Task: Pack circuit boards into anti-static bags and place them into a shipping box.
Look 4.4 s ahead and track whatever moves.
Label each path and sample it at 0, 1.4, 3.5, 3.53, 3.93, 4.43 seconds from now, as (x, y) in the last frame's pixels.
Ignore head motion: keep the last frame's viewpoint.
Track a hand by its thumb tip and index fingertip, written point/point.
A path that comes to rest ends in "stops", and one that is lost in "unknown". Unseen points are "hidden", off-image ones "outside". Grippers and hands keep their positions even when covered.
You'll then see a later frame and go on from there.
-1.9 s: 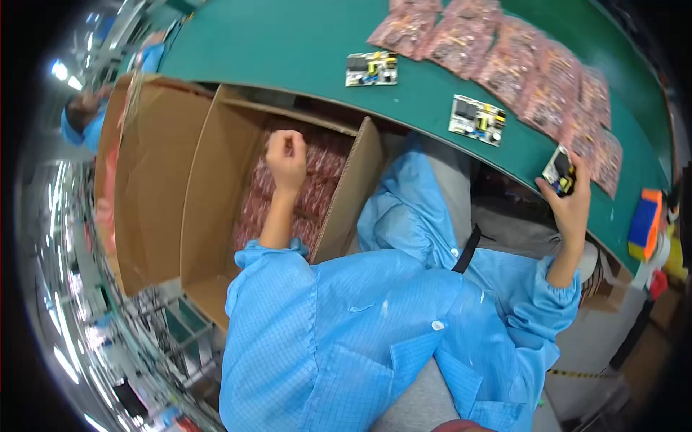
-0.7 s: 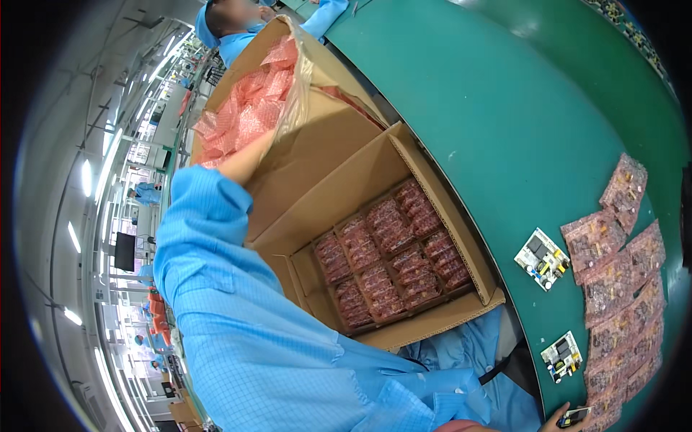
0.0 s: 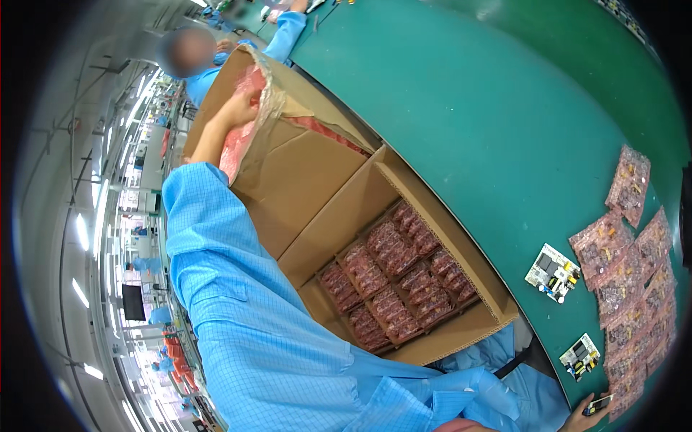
white circuit board: (597, 405) (597, 407) (591, 380) (591, 382) stops
bunch of pink bubble bags: hidden hidden (435, 22) (463, 42) (504, 115) (511, 137)
left hand: (260, 108)/(261, 92) (283, 145)/(283, 131) outside (463, 14)/outside (501, 132)/(536, 93) (504, 158)/(552, 107)
right hand: (592, 390)/(612, 393) (596, 397)/(609, 396) (583, 386)/(609, 376) (583, 387)/(609, 378) (579, 393)/(606, 384) (580, 392)/(606, 383)

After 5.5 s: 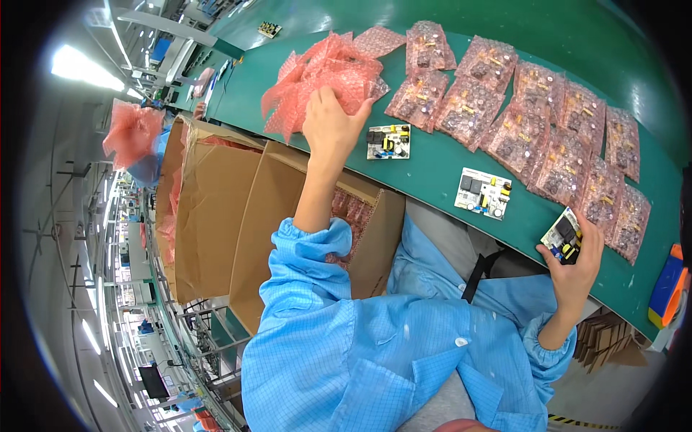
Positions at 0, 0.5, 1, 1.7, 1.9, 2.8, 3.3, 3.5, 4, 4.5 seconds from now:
white circuit board: (562, 235) (564, 236) (600, 265) (601, 265) (600, 268) (580, 263) (571, 272) (575, 274) (579, 270) (575, 269)
pink bubble bag: hidden (502, 152) (552, 247) (548, 238) (547, 240) (548, 230) (544, 239) (548, 241) (559, 246) (561, 236)
left hand: (359, 102)/(336, 94) (466, 193)/(473, 189) (518, 292)/(551, 262) (548, 258)/(555, 249) (549, 252)/(554, 245) (550, 249)/(553, 245) (547, 249)/(555, 244) (549, 249)/(556, 245) (553, 267)/(561, 264) (554, 263)/(564, 262)
right hand: (544, 249)/(577, 213) (548, 249)/(580, 213) (580, 279)/(617, 251) (588, 297)/(625, 267) (588, 297)/(618, 268) (585, 293)/(599, 262) (579, 301)/(592, 270) (584, 302)/(595, 272) (581, 297)/(594, 266) (575, 290)/(591, 265)

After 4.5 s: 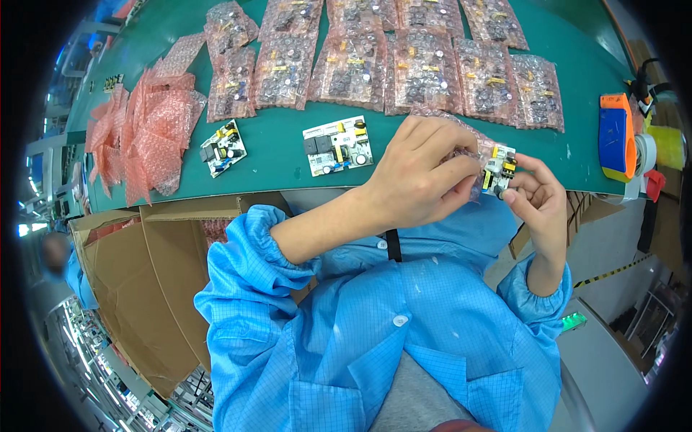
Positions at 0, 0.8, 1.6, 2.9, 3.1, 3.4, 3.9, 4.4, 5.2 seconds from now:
white circuit board: (493, 168) (484, 170) (481, 187) (487, 185) (490, 186) (484, 182) (485, 181) stops
right hand: (505, 192)/(510, 156) (491, 197)/(503, 148) (475, 208)/(492, 174) (487, 215)/(509, 168) (481, 214)/(502, 166) (476, 210)/(499, 163) (481, 212)/(501, 163) (490, 208)/(509, 161) (486, 206)/(504, 156)

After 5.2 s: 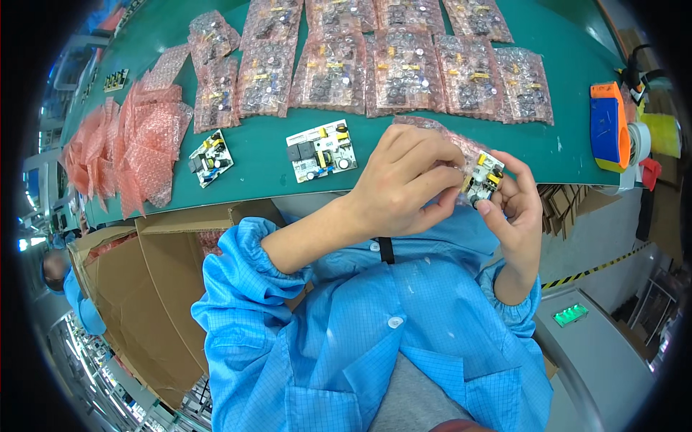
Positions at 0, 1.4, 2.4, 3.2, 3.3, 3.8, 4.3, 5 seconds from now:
white circuit board: (479, 177) (474, 170) (485, 170) (482, 174) (482, 172) (476, 174) (468, 165) (466, 150)
pink bubble bag: (447, 148) (440, 146) (467, 171) (468, 177) (468, 174) (465, 172) (458, 166) (464, 153)
left hand: (446, 185)/(456, 181) (448, 189)/(457, 186) (450, 173)/(464, 141) (463, 197)/(463, 169) (463, 198)/(463, 167) (465, 200)/(459, 164) (457, 190)/(462, 153) (453, 210)/(468, 161)
right hand: (476, 205)/(493, 154) (463, 202)/(489, 143) (501, 211)/(503, 149) (500, 214)/(492, 149) (504, 212)/(494, 146) (502, 214)/(495, 144) (497, 212)/(490, 137) (486, 190)/(500, 133)

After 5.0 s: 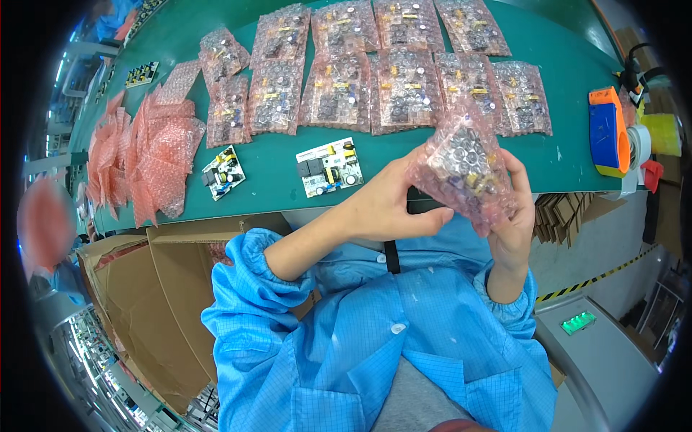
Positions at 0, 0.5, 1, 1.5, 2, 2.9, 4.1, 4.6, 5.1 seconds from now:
white circuit board: (465, 164) (456, 158) (456, 154) (473, 196) (467, 162) (518, 35) stops
pink bubble bag: (463, 167) (455, 161) (453, 157) (473, 196) (464, 162) (516, 35) stops
white circuit board: (329, 167) (329, 167) (329, 167) (329, 167) (329, 167) (329, 167) (343, 170) (374, 171) (440, 162)
pink bubble bag: hidden hidden hidden hidden hidden hidden hidden (160, 169) (351, 157)
left hand: (453, 222)/(467, 175) (467, 198)/(473, 174) (463, 229)/(455, 232) (458, 201)/(465, 179) (460, 189)/(459, 149) (428, 169)/(439, 169) (200, 172)/(173, 159) (177, 178)/(166, 170) (366, 204)/(374, 190)
right hand: (485, 202)/(498, 146) (474, 204)/(498, 149) (469, 200)/(497, 146) (491, 233)/(508, 164) (478, 195)/(485, 142) (529, 24)/(532, 20) (368, 191)/(350, 143) (395, 195)/(388, 145) (443, 199)/(451, 138)

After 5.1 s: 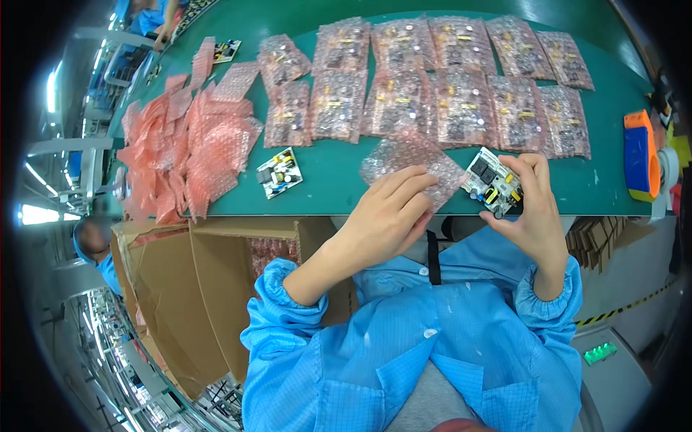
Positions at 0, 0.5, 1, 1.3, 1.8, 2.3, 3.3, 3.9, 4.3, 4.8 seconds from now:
white circuit board: (492, 181) (505, 188) (514, 177) (517, 180) (514, 177) stops
pink bubble bag: (411, 170) (389, 175) (399, 182) (413, 181) (419, 183) (419, 185) (419, 186) (421, 178) stops
left hand: (421, 215)/(430, 202) (428, 223)/(428, 187) (439, 218)/(447, 196) (435, 203)/(440, 176) (442, 206)/(448, 171) (442, 200)/(446, 183) (412, 195)/(406, 182) (446, 202)/(444, 183) (436, 185)/(433, 180) (439, 184)/(434, 177)
right hand: (491, 217)/(504, 159) (503, 230)/(511, 163) (512, 218)/(527, 151) (516, 216)/(528, 150) (515, 205)/(526, 151) (522, 199)/(526, 155) (523, 213)/(532, 163) stops

